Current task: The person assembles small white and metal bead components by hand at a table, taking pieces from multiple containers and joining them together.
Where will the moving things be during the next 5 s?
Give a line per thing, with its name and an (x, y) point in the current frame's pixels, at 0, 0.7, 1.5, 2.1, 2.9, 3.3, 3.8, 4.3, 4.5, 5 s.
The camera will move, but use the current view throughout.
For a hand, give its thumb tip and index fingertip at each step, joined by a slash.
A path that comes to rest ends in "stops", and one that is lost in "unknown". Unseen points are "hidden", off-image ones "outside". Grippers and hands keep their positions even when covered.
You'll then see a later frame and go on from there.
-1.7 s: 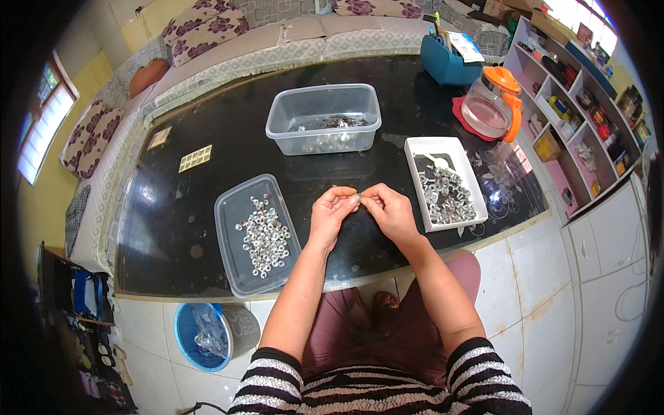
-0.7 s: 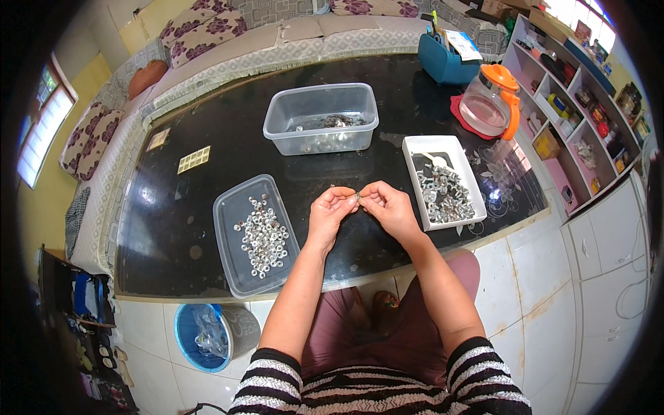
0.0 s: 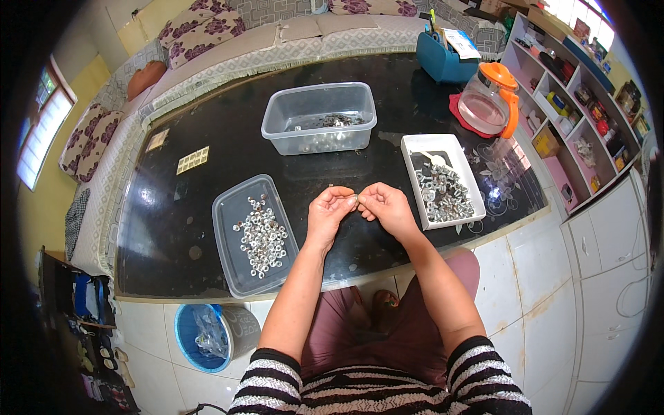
small metal bolt and nut assembly: (356, 197) (356, 196) (356, 197) (354, 197) (359, 201) (337, 183) hidden hidden hidden hidden
right hand: (361, 198)/(361, 198) (361, 197)/(361, 195) (362, 197)/(361, 196) (362, 197)/(359, 198) (366, 200)/(366, 195) (372, 202)/(372, 200) (389, 191)/(387, 189) (455, 177)/(455, 173) (450, 185)/(448, 181) (436, 189)/(433, 190)

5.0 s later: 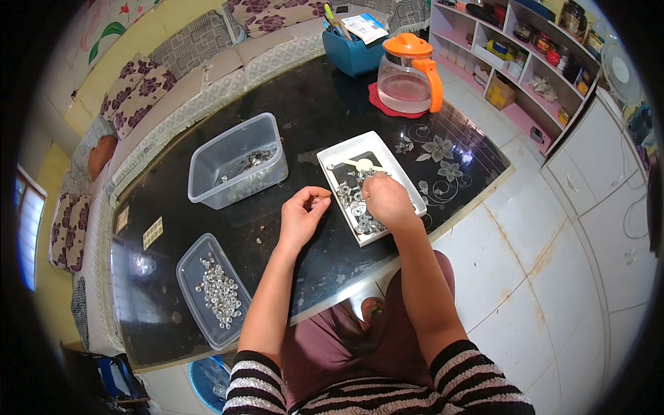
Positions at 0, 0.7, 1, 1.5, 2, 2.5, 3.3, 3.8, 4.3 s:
small metal bolt: hidden hidden hidden (361, 175) (293, 225) (268, 247) (268, 253) (270, 253) (278, 232)
small metal washer: hidden hidden hidden hidden (287, 236) (267, 249) (269, 253) (271, 254) (278, 234)
small silver nut: hidden hidden hidden hidden hidden hidden (200, 286) (204, 282) (267, 238)
left hand: (327, 201)/(326, 197) (351, 197)/(351, 189) (356, 200)/(357, 194) (353, 194)/(351, 189) (281, 236)/(279, 228) (266, 251)/(264, 241) (204, 290)/(196, 280) (204, 284)/(201, 281) (263, 242)/(264, 234)
right hand: (372, 193)/(371, 195) (381, 185)/(383, 181) (383, 180)/(383, 175) (368, 178)/(369, 172) (298, 226)/(295, 221) (273, 245)/(268, 246) (274, 246)/(267, 250) (275, 248)/(268, 250) (284, 227)/(277, 229)

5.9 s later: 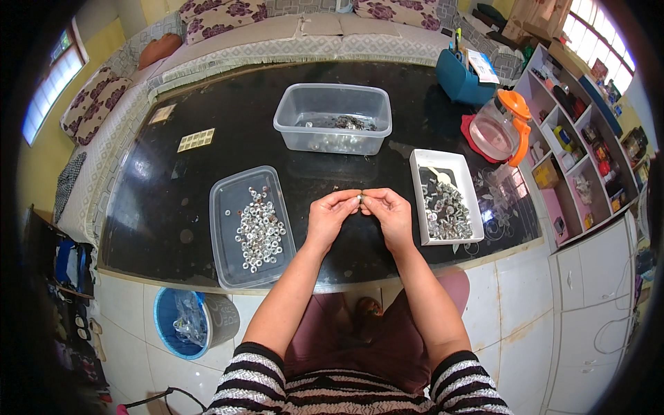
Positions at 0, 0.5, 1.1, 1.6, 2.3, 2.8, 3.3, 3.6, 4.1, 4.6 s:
right hand: (367, 198)/(364, 193) (366, 198)/(362, 194) (366, 195)/(362, 202) (368, 195)/(363, 210) (365, 198)/(362, 206) (370, 195)/(363, 213) stops

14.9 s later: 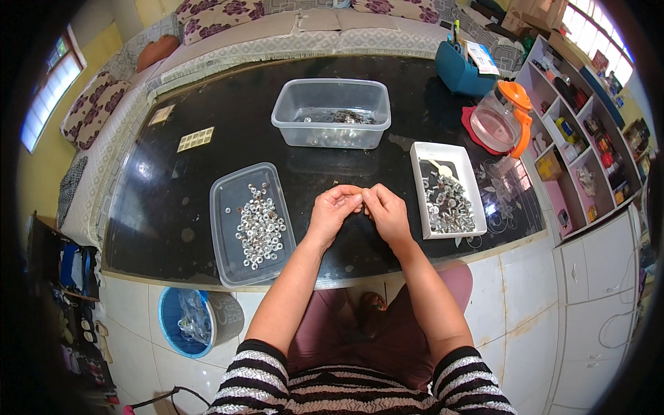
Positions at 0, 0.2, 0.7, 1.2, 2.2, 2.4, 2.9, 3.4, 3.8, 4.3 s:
small metal bolt: (362, 197) (367, 198) (362, 196) (364, 197) (365, 197) (366, 197) (363, 196) (339, 166) hidden hidden
left hand: (360, 196)/(363, 193) (361, 198)/(364, 195) (359, 195)/(362, 193) (359, 196)/(363, 193) (360, 198)/(361, 193) (362, 199)/(362, 193) (359, 197)/(358, 191) (338, 165)/(337, 160) (325, 105)/(323, 103) (367, 128)/(369, 124)
right hand: (368, 188)/(370, 207) (368, 189)/(370, 208) (368, 188)/(368, 205) (369, 189)/(369, 206) (369, 188)/(368, 210) (371, 189)/(368, 211) (376, 188)/(373, 204) (420, 172)/(414, 185) (457, 171)/(453, 184) (449, 193)/(449, 194)

